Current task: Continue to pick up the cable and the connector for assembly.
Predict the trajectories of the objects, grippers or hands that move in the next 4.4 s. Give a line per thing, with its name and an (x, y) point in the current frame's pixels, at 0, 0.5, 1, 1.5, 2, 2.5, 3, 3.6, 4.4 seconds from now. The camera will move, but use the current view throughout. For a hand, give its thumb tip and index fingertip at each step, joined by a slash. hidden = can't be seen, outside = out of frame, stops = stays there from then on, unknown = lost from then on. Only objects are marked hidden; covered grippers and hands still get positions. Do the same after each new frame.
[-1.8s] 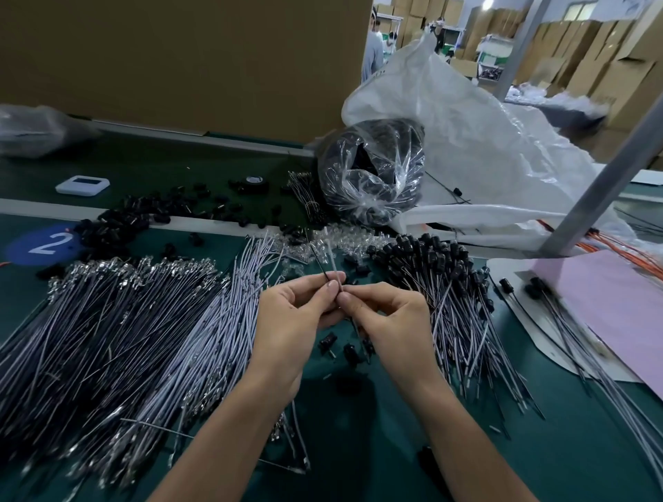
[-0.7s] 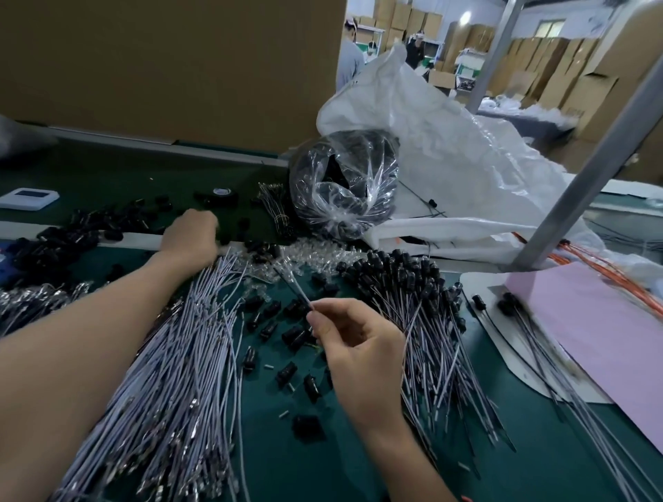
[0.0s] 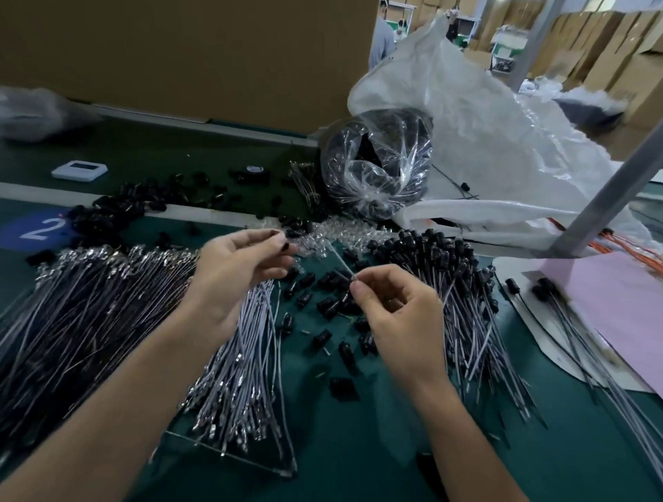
gray and black wire pair: (357, 282) (354, 284) (353, 284) (345, 289) (346, 292) (337, 296) (337, 297) (339, 292) (323, 291)
black plastic connector: (285, 245) (295, 254) (297, 257) (323, 279) (293, 265) (281, 260) (288, 265) (291, 267) (295, 270)
left hand: (282, 241)/(284, 237) (287, 248)/(295, 249) (291, 253)/(292, 249) (320, 272)/(326, 262) (283, 250)/(295, 253) (268, 247)/(277, 247) (280, 250)/(290, 251) (283, 252)/(295, 254) (285, 254)/(299, 260)
right hand: (350, 284)/(349, 283) (350, 285)/(349, 284) (347, 289)/(347, 285) (342, 290)/(341, 289) (343, 288)/(343, 291) (339, 302)/(340, 307) (344, 297)/(343, 302) (346, 295)/(344, 300) (332, 298)/(333, 303)

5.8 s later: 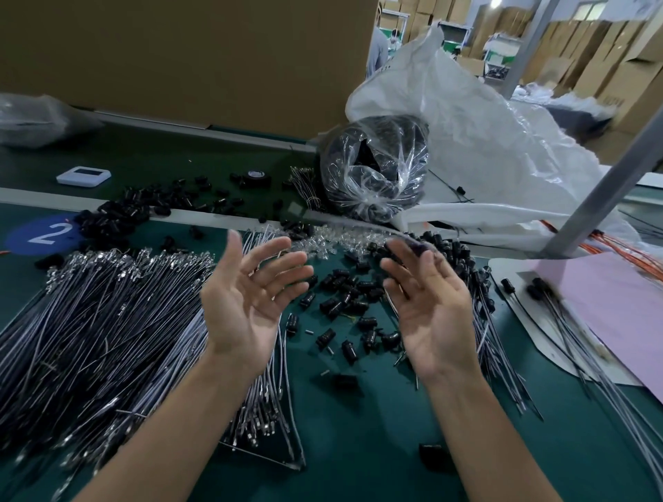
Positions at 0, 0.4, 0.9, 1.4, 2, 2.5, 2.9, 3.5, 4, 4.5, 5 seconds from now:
gray and black wire pair: (363, 225) (377, 294) (353, 347) (336, 329) (335, 326) (339, 327) (341, 328) (344, 326) (347, 325) (345, 328) (349, 330)
black plastic connector: (423, 250) (422, 254) (344, 292) (328, 279) (320, 278) (328, 281) (329, 281) (328, 284) (328, 281) (323, 281) (333, 267)
left hand: (241, 233)/(293, 242) (269, 239)/(308, 248) (343, 278)/(356, 281) (325, 271)/(331, 258) (307, 255)/(318, 246) (313, 262)/(321, 254) (317, 264)/(321, 255) (318, 269)/(326, 263) (327, 267)/(327, 265) (320, 265)/(320, 267) (344, 285)/(352, 270)
right hand: (418, 257)/(408, 247) (428, 251)/(411, 250) (328, 296)/(361, 239) (324, 303)/(325, 320) (322, 304)/(319, 319) (330, 294)/(323, 306) (331, 295)/(323, 295) (332, 298)/(325, 291) (331, 294)/(321, 298) (324, 296)/(313, 289) (335, 294)/(324, 291)

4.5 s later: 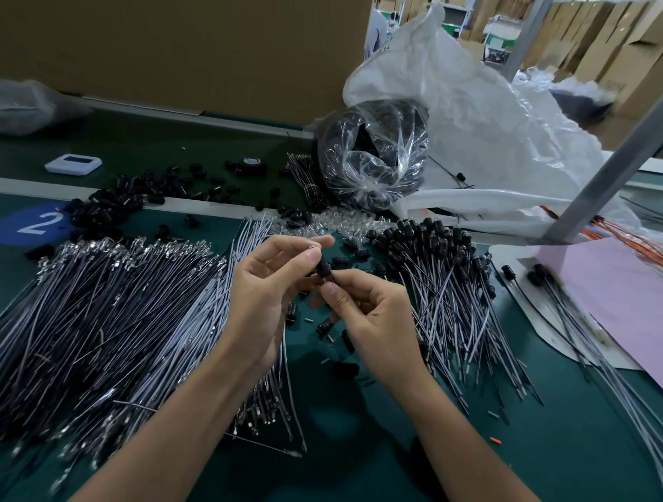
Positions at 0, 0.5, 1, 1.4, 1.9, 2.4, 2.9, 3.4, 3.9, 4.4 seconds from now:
gray and black wire pair: (345, 316) (350, 318) (344, 309) (329, 291) (316, 280) (297, 332) (286, 319) (311, 304) (320, 306) (317, 311)
black plastic connector: (322, 268) (333, 254) (332, 249) (318, 241) (281, 227) (329, 266) (327, 260) (347, 269) (351, 278) (351, 293)
small clear plastic insert: hidden hidden hidden hidden hidden hidden (320, 228) (352, 263) (354, 273) (351, 285)
left hand: (319, 252)/(319, 254) (344, 272)/(352, 257) (347, 265)/(351, 241) (337, 255)/(339, 234) (296, 236)/(302, 226) (335, 276)/(336, 268) (326, 267)/(335, 259) (340, 281)/(346, 270) (343, 284)/(348, 275) (343, 296)/(352, 292)
right hand: (323, 283)/(312, 277) (334, 281)/(324, 278) (330, 281)/(321, 281) (327, 282)/(319, 296) (316, 285)/(306, 283) (337, 234)/(320, 230) (330, 231)/(320, 227) (357, 264)/(352, 257) (356, 274)/(352, 267) (356, 292)/(353, 288)

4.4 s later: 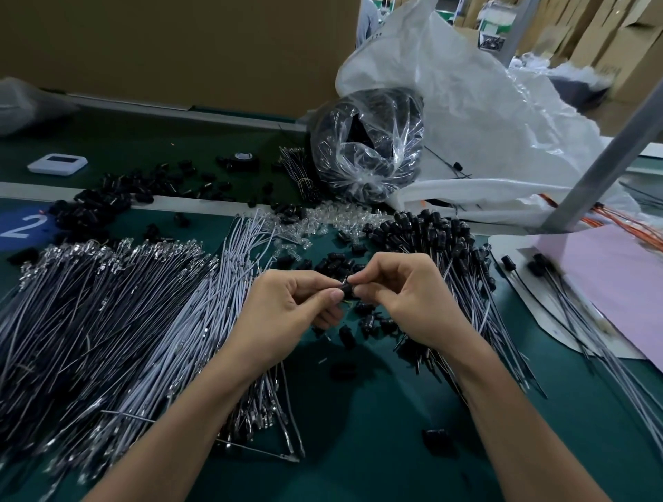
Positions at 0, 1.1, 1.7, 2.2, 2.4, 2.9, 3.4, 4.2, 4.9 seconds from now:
gray and black wire pair: (309, 313) (307, 316) (310, 321) (606, 326) (590, 335) stops
black plastic connector: (347, 291) (348, 291) (364, 289) (532, 239) (535, 247) (542, 265) stops
small clear plastic insert: (347, 282) (347, 282) (371, 284) (531, 229) hidden hidden hidden hidden hidden
black plastic connector: (436, 440) (436, 440) (436, 440) (436, 440) (436, 440) (432, 435) (356, 346) (350, 360) (345, 371)
gray wire with metal terminal: hidden hidden hidden hidden hidden hidden hidden (284, 384) (289, 304)
left hand: (339, 293)/(348, 289) (340, 296)/(350, 287) (354, 287)/(373, 284) (296, 233)/(325, 245) (298, 237)/(322, 249) (287, 234)/(311, 246) (292, 242)/(300, 245) (154, 269)/(141, 249) (131, 308)/(131, 318)
right hand: (353, 289)/(349, 284) (354, 290)/(350, 283) (369, 288)/(368, 281) (530, 232)/(518, 232) (485, 229)/(479, 230) (413, 466)/(400, 403) (349, 339)/(347, 344) (271, 352)/(285, 367) (287, 316)/(289, 302)

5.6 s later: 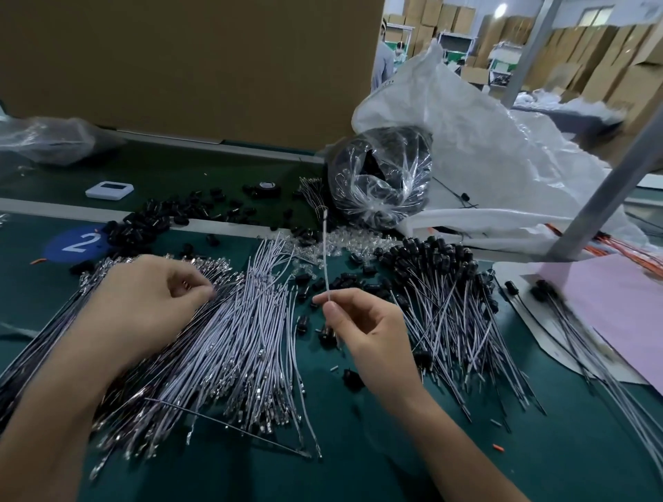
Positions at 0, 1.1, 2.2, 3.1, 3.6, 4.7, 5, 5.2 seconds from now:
gray wire with metal terminal: (328, 295) (339, 295) (377, 289) (376, 288) (378, 289) (365, 286) stops
black wire with metal terminal: (207, 291) (335, 292) (375, 291) (373, 291) (375, 292) (363, 288) stops
black plastic connector: hidden (302, 325) (323, 333) (327, 265) (345, 278) (319, 262) (327, 268) (330, 271)
left hand: (212, 285)/(215, 294) (319, 255)/(320, 250) (321, 338)/(334, 335) (316, 263)/(325, 258) (336, 276)/(342, 267) (309, 265)/(310, 254) (318, 271)/(318, 262) (321, 271)/(321, 263)
right hand: (324, 305)/(313, 302) (342, 298)/(336, 293) (375, 283)/(371, 285) (373, 286)/(367, 283) (371, 284)/(366, 281) (366, 288)/(366, 283) stops

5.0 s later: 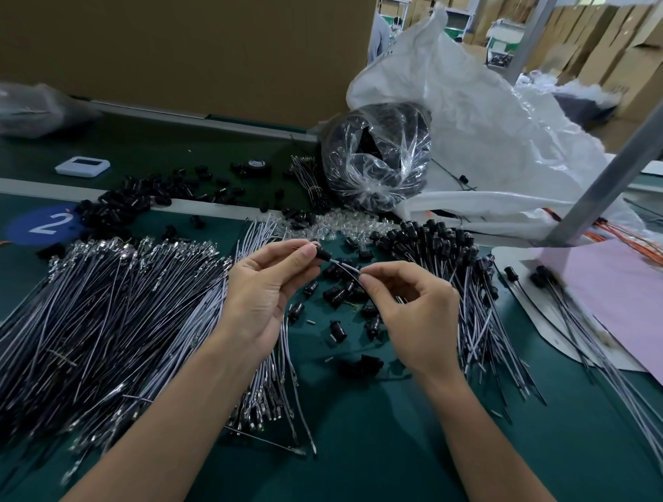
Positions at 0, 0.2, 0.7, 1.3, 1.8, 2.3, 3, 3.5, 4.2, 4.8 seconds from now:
gray wire with metal terminal: (360, 275) (361, 275) (360, 277) (339, 258) (368, 260) (357, 332) (357, 318) (358, 324) stops
black wire with metal terminal: (359, 272) (360, 272) (360, 274) (339, 254) (368, 262) (368, 343) (362, 323) (361, 328) stops
black plastic connector: (322, 254) (326, 257) (353, 275) (372, 272) (424, 243) (347, 281) (344, 272) (339, 279) stops
left hand: (313, 256)/(313, 247) (316, 257)/(315, 247) (343, 274)/(344, 255) (287, 240)/(288, 233) (314, 264)/(328, 246) (355, 266)/(369, 272) (340, 258)/(347, 244) (334, 258)/(332, 245) (332, 261)/(332, 242) (338, 261)/(332, 229)
right hand: (362, 277)/(362, 271) (360, 277)/(362, 270) (355, 283)/(359, 266) (369, 278)/(371, 267) (422, 246)/(412, 240) (343, 289)/(352, 255) (341, 293)/(336, 296) (336, 299)/(335, 300) stops

